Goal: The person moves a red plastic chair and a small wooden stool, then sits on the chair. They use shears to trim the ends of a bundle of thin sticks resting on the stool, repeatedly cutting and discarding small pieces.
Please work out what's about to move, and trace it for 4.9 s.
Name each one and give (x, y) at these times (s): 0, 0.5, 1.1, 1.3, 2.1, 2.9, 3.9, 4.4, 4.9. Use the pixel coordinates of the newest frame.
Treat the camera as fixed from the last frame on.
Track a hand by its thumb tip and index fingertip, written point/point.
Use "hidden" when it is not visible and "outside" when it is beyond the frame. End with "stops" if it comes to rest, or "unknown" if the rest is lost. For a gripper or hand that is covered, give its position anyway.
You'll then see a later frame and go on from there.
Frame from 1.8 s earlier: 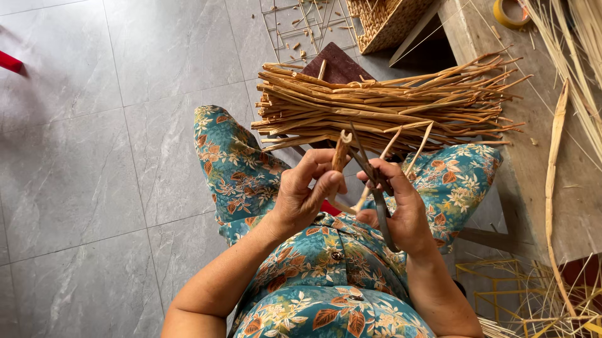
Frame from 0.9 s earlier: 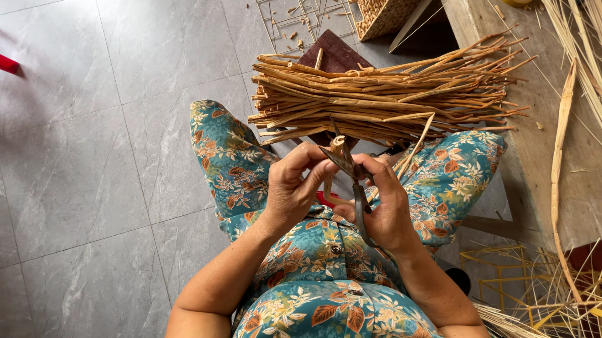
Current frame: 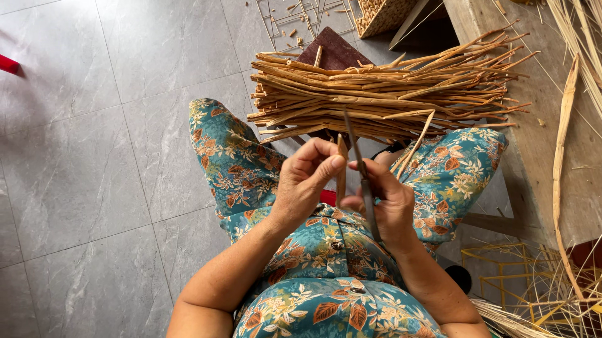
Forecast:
dark metal shears: (363, 177) (342, 164) (323, 203) (332, 196) (398, 169) (402, 157) (525, 176) (597, 187) (550, 225)
long pale dried stick: (341, 183) (259, 172) (334, 177) (301, 180) (292, 171) (302, 183) (365, 164) (585, 170) (562, 169)
left hand: (338, 158)/(340, 159) (89, 135)/(116, 138) (317, 157)/(329, 154) (347, 160)/(352, 169) (322, 155)/(323, 158) (341, 177)/(340, 171) (320, 178)/(322, 167) (328, 156)/(334, 140) (324, 155)/(329, 143)
right hand: (342, 201)/(357, 162) (348, 180)/(352, 159) (331, 202)/(331, 182) (330, 205)/(336, 180) (388, 191)/(380, 162) (373, 181)/(379, 158) (492, 172)/(507, 152) (593, 172)/(594, 166) (570, 206)/(561, 199)

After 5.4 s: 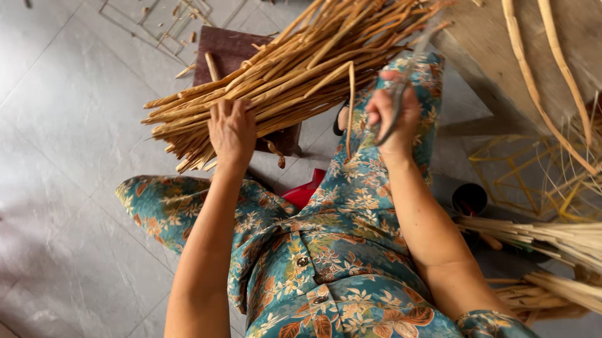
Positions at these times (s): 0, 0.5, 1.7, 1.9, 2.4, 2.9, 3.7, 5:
dark metal shears: (402, 84) (388, 93) (277, 137) (285, 133) (294, 134) (308, 147) (263, 198) (327, 147)
bent tan dried stick: hidden (247, 84) (242, 167) (280, 160) (276, 147) (223, 211) (267, 259) (279, 208)
left hand: (251, 112)/(247, 104) (229, 106)/(228, 99) (168, 198)/(162, 192) (201, 204)/(210, 203) (292, 162)/(290, 146) (252, 168)/(252, 160) (225, 199)/(223, 191) (301, 247)/(296, 234)
right hand: (378, 91)/(385, 76) (371, 92)/(376, 77) (287, 162)/(288, 139) (291, 157)/(293, 136) (288, 155)/(287, 145) (295, 173)/(299, 131) (265, 249)/(256, 184) (304, 182)/(306, 156)

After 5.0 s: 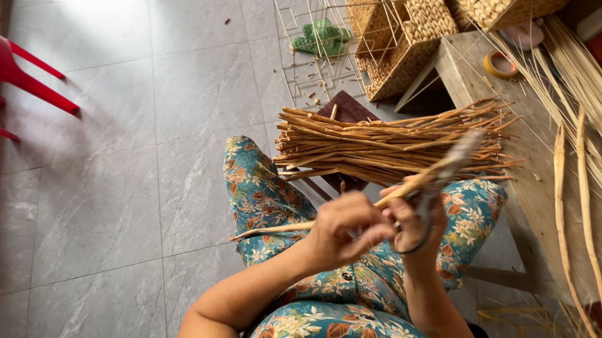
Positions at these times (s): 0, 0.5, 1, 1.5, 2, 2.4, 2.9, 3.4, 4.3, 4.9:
dark metal shears: (433, 186) (487, 198) (397, 211) (393, 218) (489, 230) (358, 220) (404, 228) outside (507, 206) (479, 196)
bent tan dried stick: (376, 207) (389, 233) (350, 252) (363, 254) (249, 185) (338, 210) (397, 214) (599, 191) outside outside
left hand: (390, 235)/(385, 228) (281, 165)/(292, 155) (322, 191)/(327, 183) (335, 204)/(340, 198) (202, 158)/(220, 159) (334, 208)/(341, 189) (376, 219)/(381, 195) (339, 194)/(342, 178) (341, 140)/(342, 136) (339, 151)/(336, 146)
right hand: (399, 202)/(411, 186) (448, 209)/(460, 193) (379, 240)/(392, 202) (380, 236)/(385, 207) (467, 211)/(488, 197) (347, 229)/(357, 211) (386, 226)/(387, 215) outside (475, 200)/(488, 196) (454, 194)/(465, 189)

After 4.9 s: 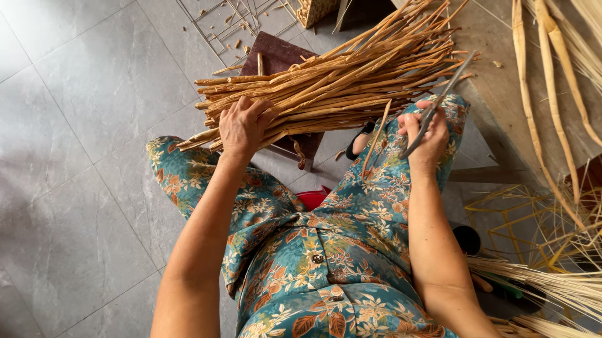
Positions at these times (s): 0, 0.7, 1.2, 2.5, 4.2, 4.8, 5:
dark metal shears: (435, 108) (410, 120) (391, 113) (303, 189) (305, 175) (418, 150) outside
curved tan dried stick: (273, 108) (273, 89) (276, 135) (246, 161) (274, 194) (395, 145) (583, 164)
left hand: (273, 110)/(268, 105) (237, 115)/(238, 113) (219, 164)/(223, 159) (190, 141)/(198, 109) (273, 179)/(274, 177) (249, 179)/(249, 167) (230, 169)/(232, 160)
right hand: (409, 114)/(418, 105) (401, 127)/(394, 118) (386, 121)/(375, 114) (300, 207)/(299, 186) (295, 209)/(297, 168) (404, 154)/(413, 134) outside

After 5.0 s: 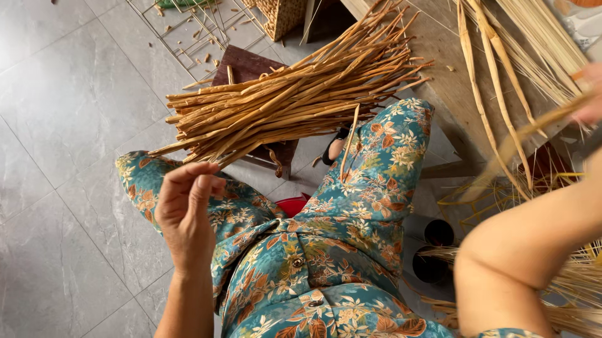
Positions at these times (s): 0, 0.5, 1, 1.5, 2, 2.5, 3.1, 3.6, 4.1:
dark metal shears: (591, 143) (499, 83) (353, 132) (304, 162) (306, 154) (327, 137) (288, 181) (277, 187) (276, 189)
curved tan dried stick: (522, 136) (420, 81) stops
thick-ended golden dried stick: hidden (253, 120) (280, 103) (277, 119) (280, 200) (237, 226) (256, 211) (260, 213) (267, 213)
left hand: (203, 177)/(204, 168) (212, 141)/(207, 133) (232, 147)/(228, 140) (256, 177)/(256, 155) (219, 259)/(235, 250) (149, 237)/(169, 227) (252, 205)/(266, 189) (241, 192)/(246, 179) (246, 187)/(255, 187)
right hand: (553, 91)/(579, 72) (467, 71)/(471, 62) (342, 146)/(346, 130) (298, 181)/(298, 157) (294, 160)/(294, 154) (307, 148)/(312, 136) (285, 230)/(289, 167) (274, 230)/(276, 175) (273, 236)/(272, 176)

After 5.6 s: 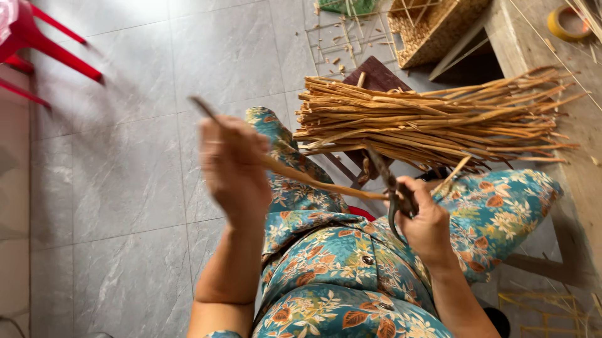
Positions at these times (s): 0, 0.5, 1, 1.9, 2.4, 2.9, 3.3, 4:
dark metal shears: (391, 186) (341, 236) (460, 182) (386, 208) (578, 191) outside (524, 158) (477, 171)
thick-ended golden dried stick: (315, 183) (340, 214) (340, 171) (346, 199) outside outside hidden hidden
slender golden dried stick: hidden hidden hidden hidden hidden hidden (396, 121) (416, 115)
left hand: (217, 136)/(236, 139) (357, 149)/(377, 143) (346, 175)/(361, 176) (296, 162)/(325, 142) (315, 147)/(323, 123) (342, 135)/(343, 123) (343, 125)/(342, 120) (356, 137)/(364, 130)
right hand: (385, 203)/(395, 182) (348, 236)/(346, 216) (443, 204)/(440, 172) (368, 231)/(373, 203) outside outside (499, 164)/(509, 153) (463, 174)/(465, 165)

